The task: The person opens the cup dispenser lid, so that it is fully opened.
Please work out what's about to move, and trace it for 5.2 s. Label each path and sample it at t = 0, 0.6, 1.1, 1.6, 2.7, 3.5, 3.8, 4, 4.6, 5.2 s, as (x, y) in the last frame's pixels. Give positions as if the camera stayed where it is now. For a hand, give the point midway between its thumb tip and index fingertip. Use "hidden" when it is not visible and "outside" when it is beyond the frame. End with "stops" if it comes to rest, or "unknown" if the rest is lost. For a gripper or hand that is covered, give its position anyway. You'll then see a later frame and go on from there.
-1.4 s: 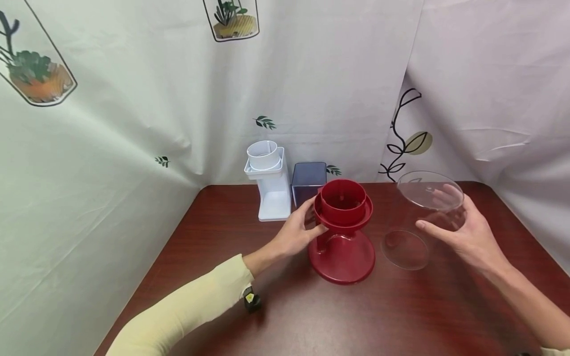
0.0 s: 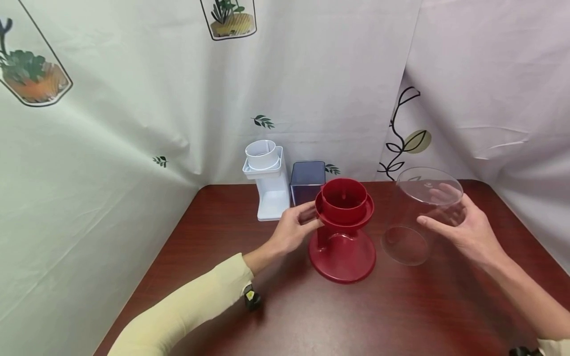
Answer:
red cup dispenser base: (343, 228) (347, 224) (352, 218) (354, 213) (360, 201) (360, 194) (362, 192) (361, 191) (362, 188) (361, 186)
clear cylindrical dispenser lid: (419, 215) (420, 211) (420, 208) (421, 203) (424, 194) (424, 185) (423, 184) (423, 182) (421, 181) (421, 178)
left hand: (322, 213) (328, 211) (332, 203) (334, 196) (340, 186) (342, 178) (342, 177) (343, 176) stops
right hand: (430, 204) (427, 201) (431, 198) (434, 190) (435, 182) (432, 173) (430, 171) stops

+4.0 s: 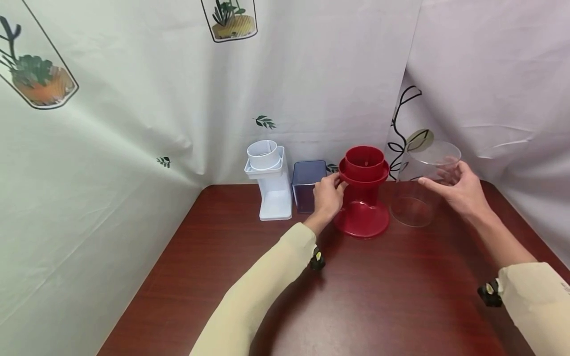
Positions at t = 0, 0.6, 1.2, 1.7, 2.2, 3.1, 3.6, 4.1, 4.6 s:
red cup dispenser base: (362, 191) (364, 188) (363, 185) (362, 186) (362, 185) (361, 182) stops
clear cylindrical dispenser lid: (425, 182) (423, 181) (423, 178) (422, 177) (422, 176) (422, 173) stops

